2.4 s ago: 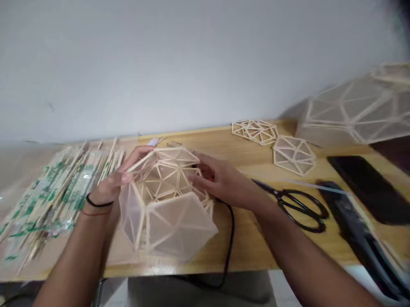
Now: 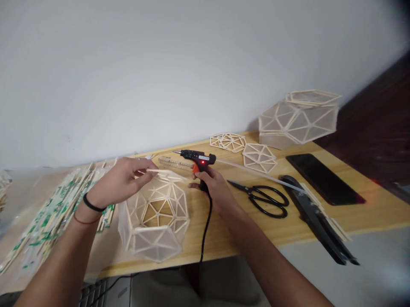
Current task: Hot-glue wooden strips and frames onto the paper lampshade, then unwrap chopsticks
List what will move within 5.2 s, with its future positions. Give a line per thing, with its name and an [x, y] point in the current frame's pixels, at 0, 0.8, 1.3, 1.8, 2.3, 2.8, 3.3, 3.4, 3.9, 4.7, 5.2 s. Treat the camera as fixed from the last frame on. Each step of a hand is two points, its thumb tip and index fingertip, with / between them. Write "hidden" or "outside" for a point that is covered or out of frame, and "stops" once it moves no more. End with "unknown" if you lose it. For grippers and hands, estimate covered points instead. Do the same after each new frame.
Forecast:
paper-covered pentagonal wooden panel: [168, 175] [151, 152] [149, 154] [154, 162] [154, 163] [156, 165] stops
black hot glue gun: [200, 159] [207, 149] [188, 174] [184, 172] [184, 172] [186, 172] [193, 168] [195, 166] [196, 169] stops
left hand: [159, 172]/[158, 178] [142, 156]/[144, 159] [141, 159]/[143, 159] [144, 167]/[145, 168] [143, 168]/[145, 168] stops
right hand: [195, 171]/[195, 172] [195, 159]/[195, 161] [180, 179]/[187, 187] [176, 176]/[180, 186] [176, 178]/[180, 186] [177, 178]/[193, 185] [185, 172]/[192, 183] [188, 170]/[196, 181] [190, 171]/[202, 181] [191, 173]/[203, 181] [193, 175]/[204, 183]

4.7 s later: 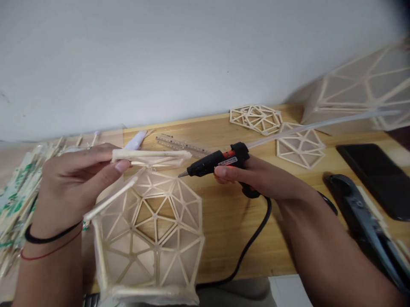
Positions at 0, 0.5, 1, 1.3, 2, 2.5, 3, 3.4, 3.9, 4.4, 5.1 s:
paper-covered pentagonal wooden panel: [152, 158] [150, 156] [146, 144] [151, 147] [150, 145] [149, 146] [150, 146] [175, 149] [178, 158] [172, 169] [173, 173]
black hot glue gun: [220, 162] [221, 163] [226, 170] [219, 178] [212, 174] [205, 172] [227, 165] [222, 167] [226, 165] stops
left hand: [128, 163]/[132, 153] [127, 162]/[127, 154] [128, 153]/[133, 152] [131, 157]/[135, 155] [129, 159]/[133, 155] [129, 156]/[133, 156] [126, 157]/[132, 154] [146, 151]/[153, 156] [116, 139]/[149, 143] [110, 203]/[151, 152] [120, 210]/[151, 162]
right hand: [208, 169]/[221, 178] [211, 174]/[222, 182] [216, 177]/[210, 196] [197, 189]/[196, 202] [192, 181]/[186, 192] [190, 181]/[197, 199] [227, 164]/[223, 187] [228, 168]/[228, 174] [194, 166]/[191, 177] [190, 172]/[177, 178] [186, 178]/[173, 177]

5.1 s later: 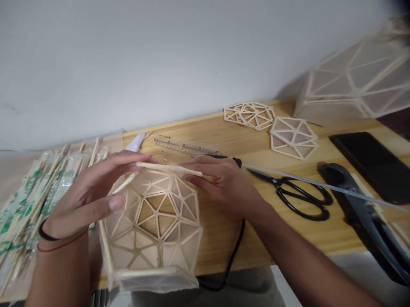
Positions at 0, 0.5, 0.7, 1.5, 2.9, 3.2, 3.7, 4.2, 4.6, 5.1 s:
paper-covered pentagonal wooden panel: [169, 170] [169, 172] [168, 173] [168, 177] [166, 178] [166, 179] stops
left hand: [122, 203]/[148, 160] [121, 207]/[150, 161] [121, 205]/[150, 162] [130, 200]/[156, 172] [129, 201]/[151, 161] [133, 201]/[151, 172] [130, 207]/[153, 172] [133, 206]/[151, 172] [135, 203]/[151, 171] [133, 201]/[150, 174]
right hand: [183, 175]/[170, 174] [183, 175]/[168, 171] [186, 174]/[169, 169] [193, 180]/[170, 170] [180, 187]/[162, 173] [180, 187]/[161, 175] [180, 190]/[163, 178] [181, 190]/[166, 176] [182, 189]/[167, 175] [183, 189]/[166, 178]

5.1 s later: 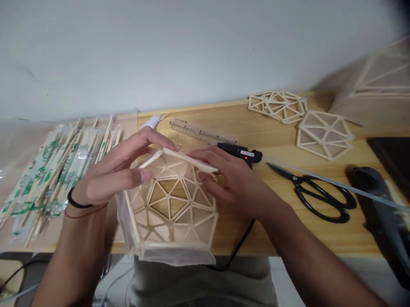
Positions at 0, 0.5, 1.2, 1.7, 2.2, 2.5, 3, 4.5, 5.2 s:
paper lampshade with wooden frame: [167, 209] [167, 210] [165, 210] [166, 209] [165, 210] [166, 211] [168, 213] [174, 200] [175, 200]
paper-covered pentagonal wooden panel: [190, 161] [188, 161] [189, 161] [189, 160] [189, 160] [190, 161] [190, 161] [196, 152] [198, 152]
left hand: [155, 176]/[172, 152] [154, 182]/[173, 153] [154, 180]/[172, 152] [154, 179]/[174, 151] [155, 178]/[173, 152] [154, 178]/[174, 152] [132, 130]/[147, 137] unknown
right hand: [199, 173]/[184, 160] [199, 176]/[187, 162] [198, 173]/[188, 160] [197, 173]/[188, 159] [194, 172]/[185, 159] [194, 172]/[185, 161] [195, 172]/[184, 160] [205, 160]/[195, 152] [197, 163]/[193, 153]

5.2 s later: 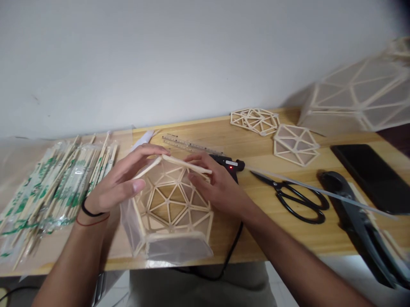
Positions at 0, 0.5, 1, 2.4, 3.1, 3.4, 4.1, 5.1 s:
paper lampshade with wooden frame: [167, 210] [167, 210] [168, 212] [166, 212] [166, 213] [164, 213] [158, 218] [134, 260]
paper-covered pentagonal wooden panel: [186, 165] [187, 166] [187, 166] [186, 166] [186, 167] [186, 168] [181, 171] [142, 199]
black hot glue gun: [228, 165] [228, 165] [228, 165] [228, 165] [228, 165] [228, 165] [229, 170] [248, 128]
left hand: [148, 183]/[167, 155] [148, 182]/[166, 155] [149, 182]/[167, 154] [143, 189]/[166, 157] [144, 188]/[166, 156] [144, 187]/[166, 155] [150, 184]/[167, 158] [124, 221]/[167, 182]
right hand: [188, 175]/[184, 166] [188, 175]/[184, 167] [188, 174]/[185, 167] [188, 176]/[182, 166] [187, 175]/[181, 166] [195, 178]/[189, 164] [231, 179]/[241, 192] [242, 146]/[237, 162]

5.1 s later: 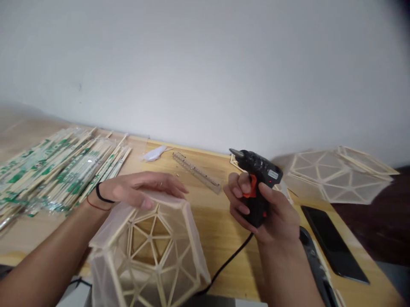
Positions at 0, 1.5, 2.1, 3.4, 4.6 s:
paper lampshade with wooden frame: [151, 254] [173, 220] [171, 222] [167, 226] [177, 217]
paper-covered pentagonal wooden panel: [165, 201] [175, 203] [175, 204] [172, 206] [172, 190]
black hot glue gun: [258, 171] [228, 201] [224, 202] [232, 182] [229, 196]
left hand: [149, 216]/[187, 193] [169, 223]/[193, 204] [166, 230]/[193, 208] [154, 237]/[184, 203] [167, 218]/[198, 190]
right hand: [256, 182]/[245, 194] [239, 215]/[221, 215] [238, 214]/[218, 215] [235, 189]/[223, 198] [232, 202]/[225, 212]

